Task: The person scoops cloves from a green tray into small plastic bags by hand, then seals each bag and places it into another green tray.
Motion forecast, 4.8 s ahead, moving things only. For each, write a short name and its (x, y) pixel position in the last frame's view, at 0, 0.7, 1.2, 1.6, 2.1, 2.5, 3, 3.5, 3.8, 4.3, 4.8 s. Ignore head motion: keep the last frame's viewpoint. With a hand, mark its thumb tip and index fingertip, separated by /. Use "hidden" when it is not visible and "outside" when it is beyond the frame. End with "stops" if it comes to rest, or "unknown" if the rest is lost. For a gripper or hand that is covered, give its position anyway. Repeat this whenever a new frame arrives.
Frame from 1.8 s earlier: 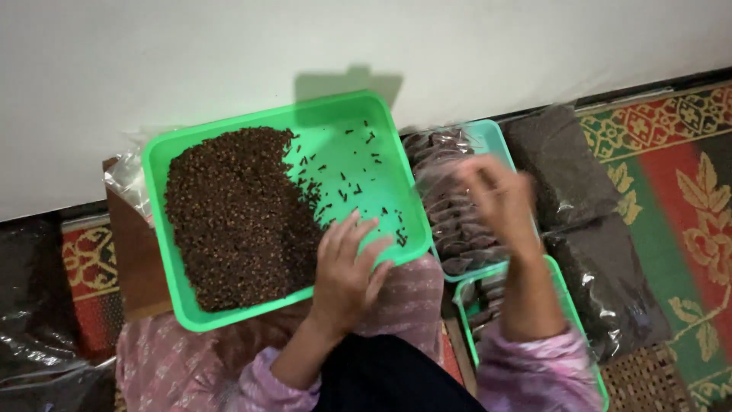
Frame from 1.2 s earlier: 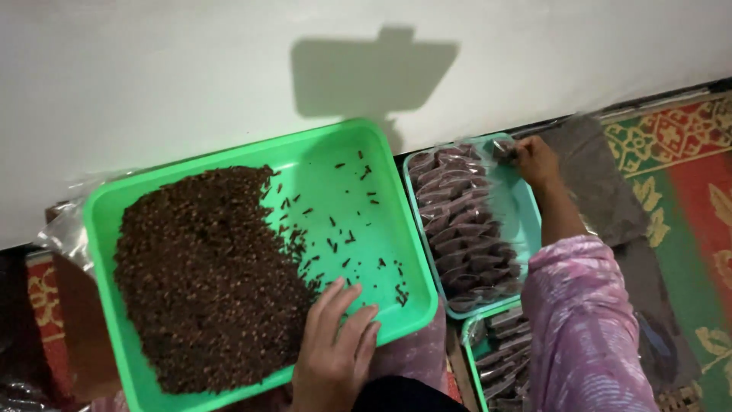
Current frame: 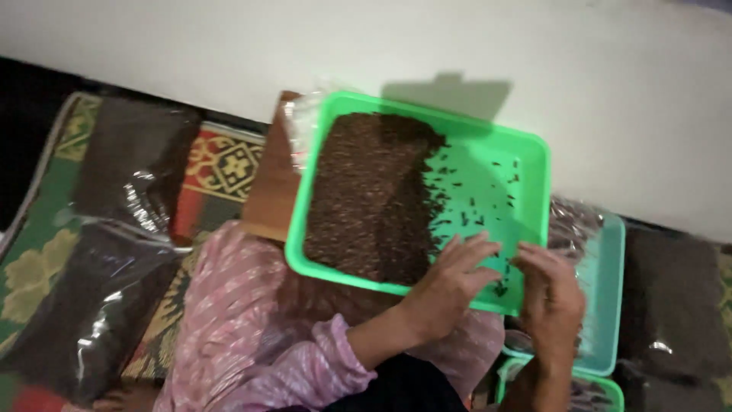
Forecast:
small clear zip bag: hidden hidden hidden hidden (291, 182) (341, 200) (419, 232) (425, 252) (414, 259) (426, 249) (431, 243)
left hand: (481, 291)/(496, 277) (405, 218)/(419, 211) (315, 172)/(311, 165) (309, 174)/(313, 173) (272, 177)/(274, 174) (295, 194)/(297, 189) (373, 225)/(379, 223) (413, 264)/(403, 253) (386, 242)/(392, 245) (353, 238)/(371, 222) (423, 282)/(396, 207)
right hand: (527, 267)/(523, 257) (492, 272)/(489, 261) (491, 275)/(488, 263) (490, 277)/(486, 264) (490, 275)/(486, 262) (490, 263)/(487, 248) (442, 265)/(444, 241) (421, 270)/(423, 267) (431, 280)/(433, 274) (458, 271)/(455, 271) (449, 266)/(453, 265)

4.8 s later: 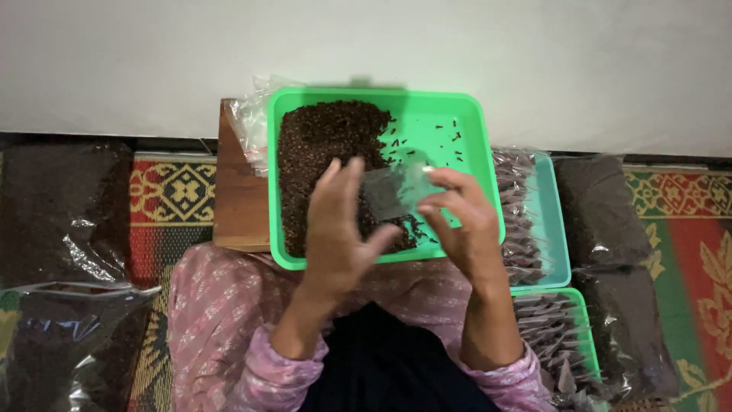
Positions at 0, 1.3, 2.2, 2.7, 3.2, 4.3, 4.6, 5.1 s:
small clear zip bag: (396, 190) (391, 162) (382, 156) (383, 158) (388, 153) stops
pinch of cloves: hidden hidden hidden (437, 155) (398, 150) hidden hidden hidden
left hand: (398, 228)/(357, 161) (409, 171)/(399, 137) (406, 164)/(386, 129) (402, 164)/(384, 138) (405, 162)/(380, 144) (407, 160)/(391, 143) stops
right hand: (417, 207)/(421, 204) (430, 175)/(439, 129) (384, 224)/(386, 183) (429, 173)/(423, 150) (388, 169)/(375, 138) (401, 216)/(397, 202) (425, 163)/(422, 147) (436, 174)/(428, 142)

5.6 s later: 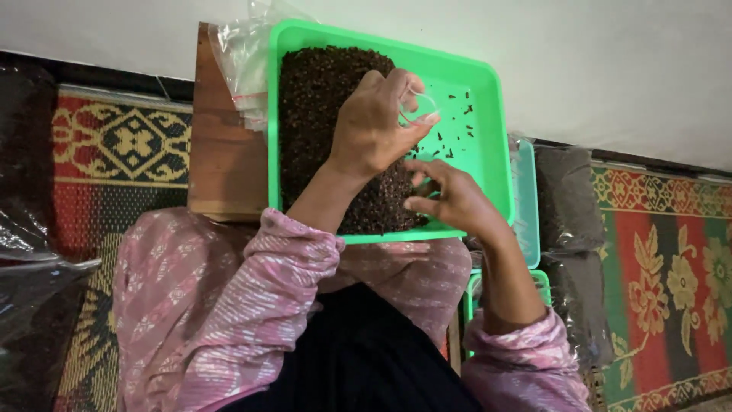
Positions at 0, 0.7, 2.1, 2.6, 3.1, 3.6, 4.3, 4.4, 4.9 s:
right hand: (410, 209)/(406, 166) (458, 136)/(458, 118) (396, 184)/(403, 160) (449, 166)/(445, 143) (437, 106)/(434, 79) (442, 215)/(435, 177) (416, 187)/(409, 169) (437, 176)/(430, 157) (441, 113)/(437, 84)

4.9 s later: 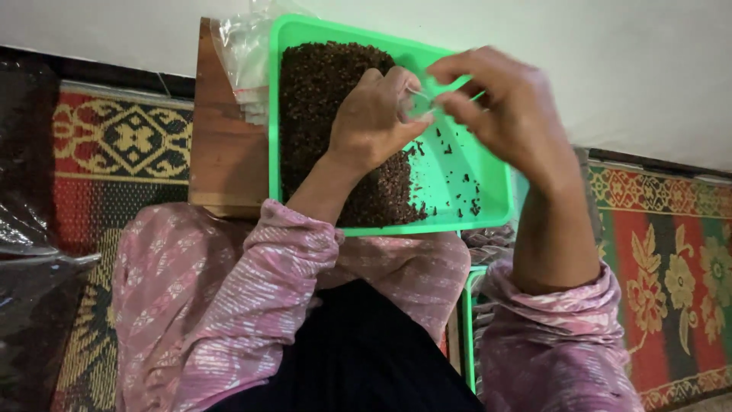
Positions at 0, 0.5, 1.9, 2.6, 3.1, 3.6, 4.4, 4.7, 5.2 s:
right hand: (438, 104)/(435, 76) (417, 162)/(402, 144) (456, 108)/(455, 87) (405, 196)/(396, 162) (457, 122)/(456, 102) (458, 101)/(454, 73) (412, 202)/(404, 161) (411, 189)/(407, 177) (426, 105)/(424, 89)

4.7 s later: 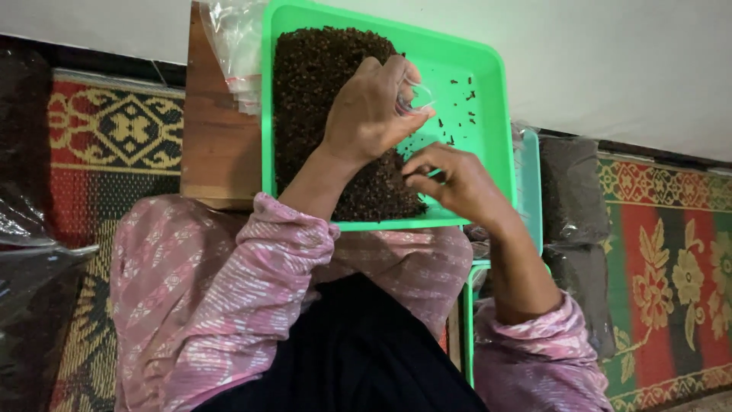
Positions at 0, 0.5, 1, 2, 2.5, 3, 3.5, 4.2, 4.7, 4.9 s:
right hand: (413, 186)/(409, 174) (430, 101)/(428, 83) (448, 203)/(442, 161) (453, 125)/(458, 104) (459, 110)/(453, 80) (403, 180)/(393, 149) (447, 155)/(447, 143) (426, 178)/(420, 147) (411, 185)/(406, 176) (446, 135)/(448, 127)

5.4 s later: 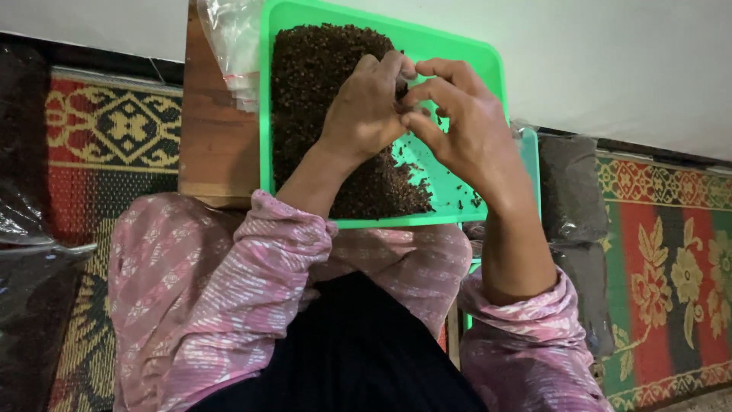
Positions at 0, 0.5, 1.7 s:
small clear zip bag: (404, 94) (444, 81) (427, 112)
left hand: (414, 110)/(409, 76) (446, 134)/(430, 31) (445, 132)/(442, 106)
right hand: (410, 120)/(410, 104) (488, 76)/(488, 74) (464, 115)/(467, 111)

